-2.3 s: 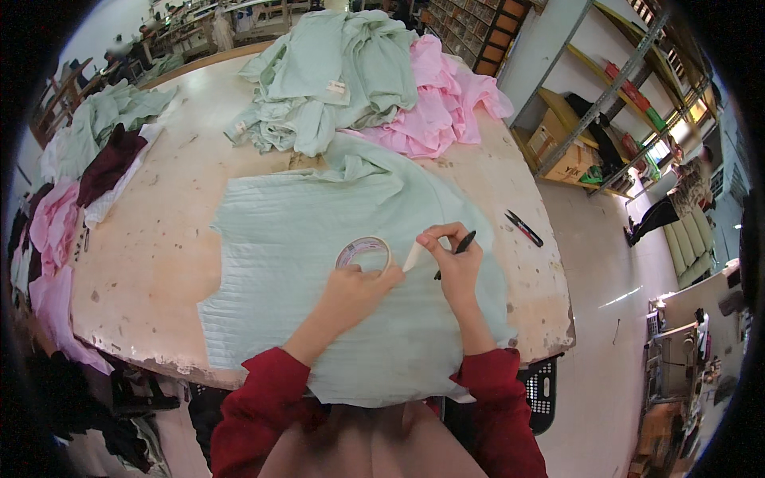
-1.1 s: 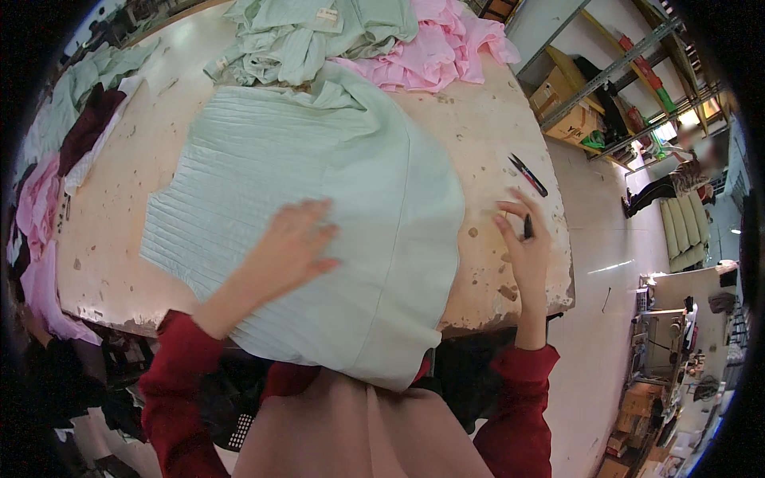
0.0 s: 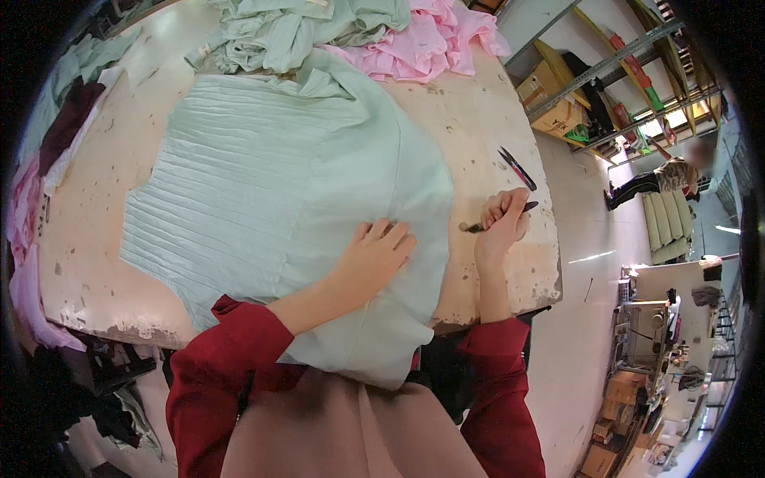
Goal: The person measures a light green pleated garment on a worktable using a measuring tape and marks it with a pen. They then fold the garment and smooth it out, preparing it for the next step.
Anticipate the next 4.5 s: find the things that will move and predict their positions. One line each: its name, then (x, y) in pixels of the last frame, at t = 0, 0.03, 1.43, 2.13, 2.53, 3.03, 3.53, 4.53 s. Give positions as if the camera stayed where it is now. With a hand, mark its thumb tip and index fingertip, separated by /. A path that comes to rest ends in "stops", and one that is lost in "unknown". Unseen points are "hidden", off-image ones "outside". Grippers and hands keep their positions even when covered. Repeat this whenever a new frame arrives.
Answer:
light green pleated garment: (299, 209) (300, 209) (280, 206) (276, 215) stops
black pen: (502, 217) (501, 217) (391, 225) (388, 219) (420, 213) (421, 239) (421, 245) (421, 238)
left hand: (403, 274)/(405, 249) (404, 270)/(406, 245) (394, 323)/(385, 285) (388, 324)/(384, 293) (379, 327)/(377, 283) stops
right hand: (500, 190)/(487, 205) (505, 189)/(491, 204) (346, 205)/(350, 200) (352, 198)/(363, 181) (379, 224)/(383, 223) (362, 254)/(388, 260) (367, 257)/(387, 264) (372, 250)/(390, 258)

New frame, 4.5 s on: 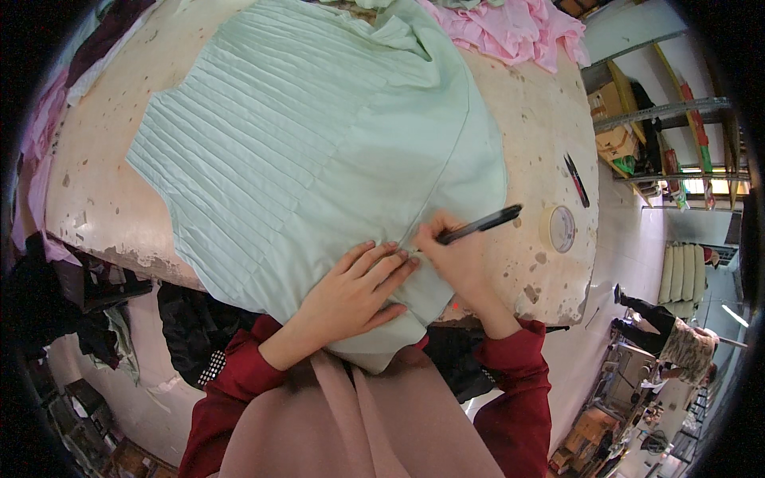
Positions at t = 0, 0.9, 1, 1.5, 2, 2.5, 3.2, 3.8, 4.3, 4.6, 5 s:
black pen: (472, 227) (476, 230) (475, 230) (473, 230) (483, 213) (486, 210) (487, 214) (484, 214) (475, 237) stops
left hand: (403, 308)/(416, 262) (403, 303)/(420, 256) (404, 304)/(421, 256) (403, 303)/(420, 258) (403, 301)/(417, 259) (405, 303)/(424, 249) (408, 303)/(428, 244) (408, 301)/(428, 246) (399, 308)/(414, 270) stops
right hand: (417, 225)/(433, 239) (421, 222)/(437, 237) (420, 223)/(436, 237) (423, 221)/(436, 235) (429, 213)/(441, 229) (432, 207)/(447, 223) (434, 207)/(448, 222) (436, 201)/(452, 219) (416, 232)/(433, 247) stops

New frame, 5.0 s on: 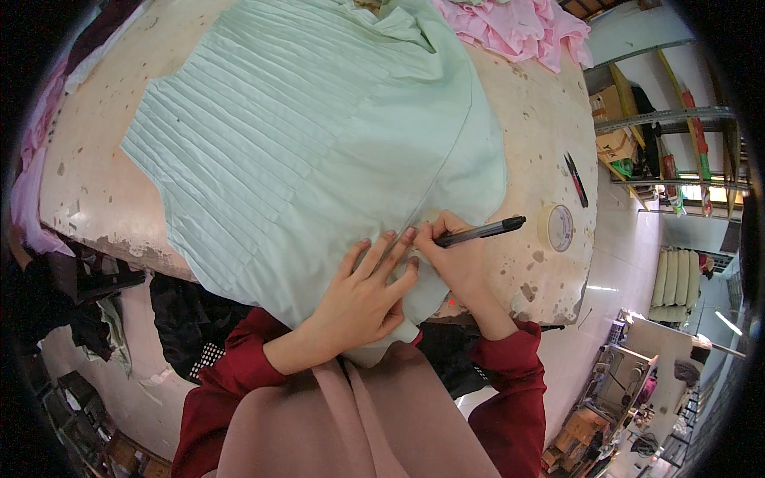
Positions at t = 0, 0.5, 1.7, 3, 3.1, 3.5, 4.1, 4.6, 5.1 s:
black pen: (473, 233) (470, 231) (476, 230) (478, 227) (481, 227) (481, 227) (483, 215) stops
left hand: (396, 304)/(411, 266) (395, 303)/(410, 268) (395, 303)/(410, 267) (397, 299)/(421, 255) (396, 299)/(421, 255) (396, 300)/(421, 256) (405, 297)/(424, 254) (404, 299)/(426, 255) (402, 297)/(431, 242)
right hand: (416, 227)/(432, 241) (417, 227)/(433, 240) (423, 222)/(439, 239) (427, 219)/(442, 233) (428, 218)/(444, 232) (431, 217)/(446, 232) (434, 207)/(450, 225) (437, 205)/(448, 221) (440, 203)/(453, 220)

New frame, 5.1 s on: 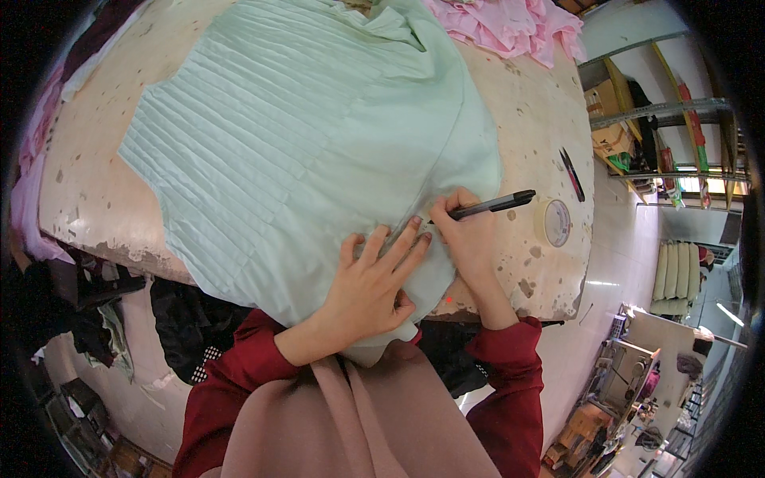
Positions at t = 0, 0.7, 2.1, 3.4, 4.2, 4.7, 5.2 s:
black pen: (483, 208) (497, 255) (496, 236) (481, 214) (461, 258) (570, 241) (557, 211)
left hand: (399, 296)/(426, 240) (435, 295)/(441, 241) (472, 301)/(484, 263) unknown
right hand: (435, 201)/(448, 217) (444, 204)/(446, 207) (464, 188)/(456, 191) (434, 203)/(445, 222) (435, 227)/(443, 221) (559, 226)/(562, 218) (386, 250)/(399, 194)

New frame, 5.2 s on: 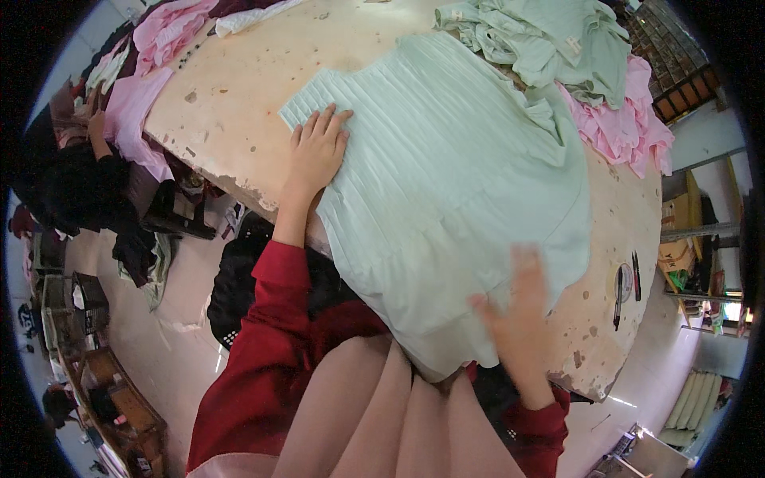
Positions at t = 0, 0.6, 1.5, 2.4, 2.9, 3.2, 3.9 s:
light green pleated garment: (445, 191) (482, 193) (443, 194) (520, 179) (547, 169) (553, 169) (514, 169)
left hand: (344, 133)/(347, 113) (328, 233)/(331, 205) (330, 109)/(330, 106) (390, 259)/(388, 236) (460, 247)/(459, 233) (482, 199)/(484, 185) (387, 255)/(414, 247)
right hand: (492, 290)/(517, 250) (546, 333)/(557, 320) (564, 171)/(564, 147) (437, 271)/(448, 258) (483, 259)/(493, 247) (514, 285)/(528, 273) (501, 231)/(509, 219)

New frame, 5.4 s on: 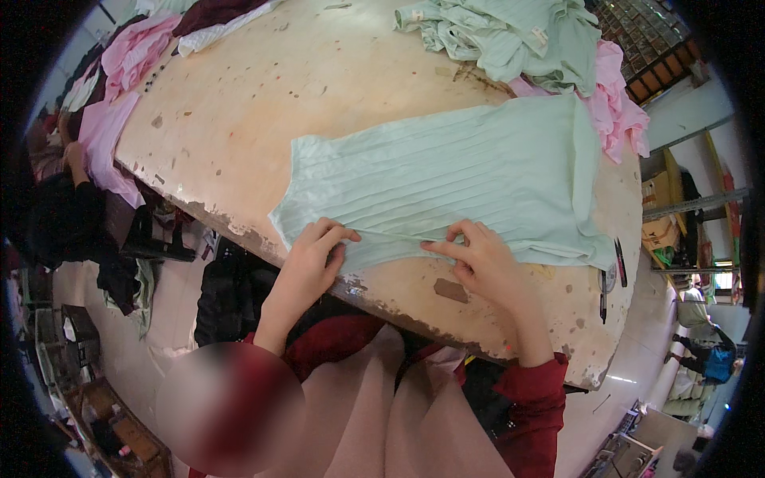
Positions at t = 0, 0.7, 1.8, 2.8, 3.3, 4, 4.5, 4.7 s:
light green pleated garment: (448, 185) (449, 187) (449, 185) (455, 330) (518, 430) hidden hidden hidden
light green garment with tape label: (514, 30) (514, 30) (514, 30) (514, 30) (514, 30) (507, 14) (538, 43) (447, 80)
left hand: (341, 249)/(354, 238) (341, 254)/(345, 241) (336, 139)/(330, 110) (434, 326)/(469, 310) (511, 233)/(512, 241) (484, 28)/(501, 13) (477, 20)/outside (457, 30)/outside
right hand: (462, 261)/(429, 246) (451, 240)/(445, 233) (492, 185)/(496, 161) (465, 323)/(507, 274) (561, 420)/(571, 415) (522, 201)/(534, 186) (495, 128)/(535, 110) (522, 125)/(514, 122)

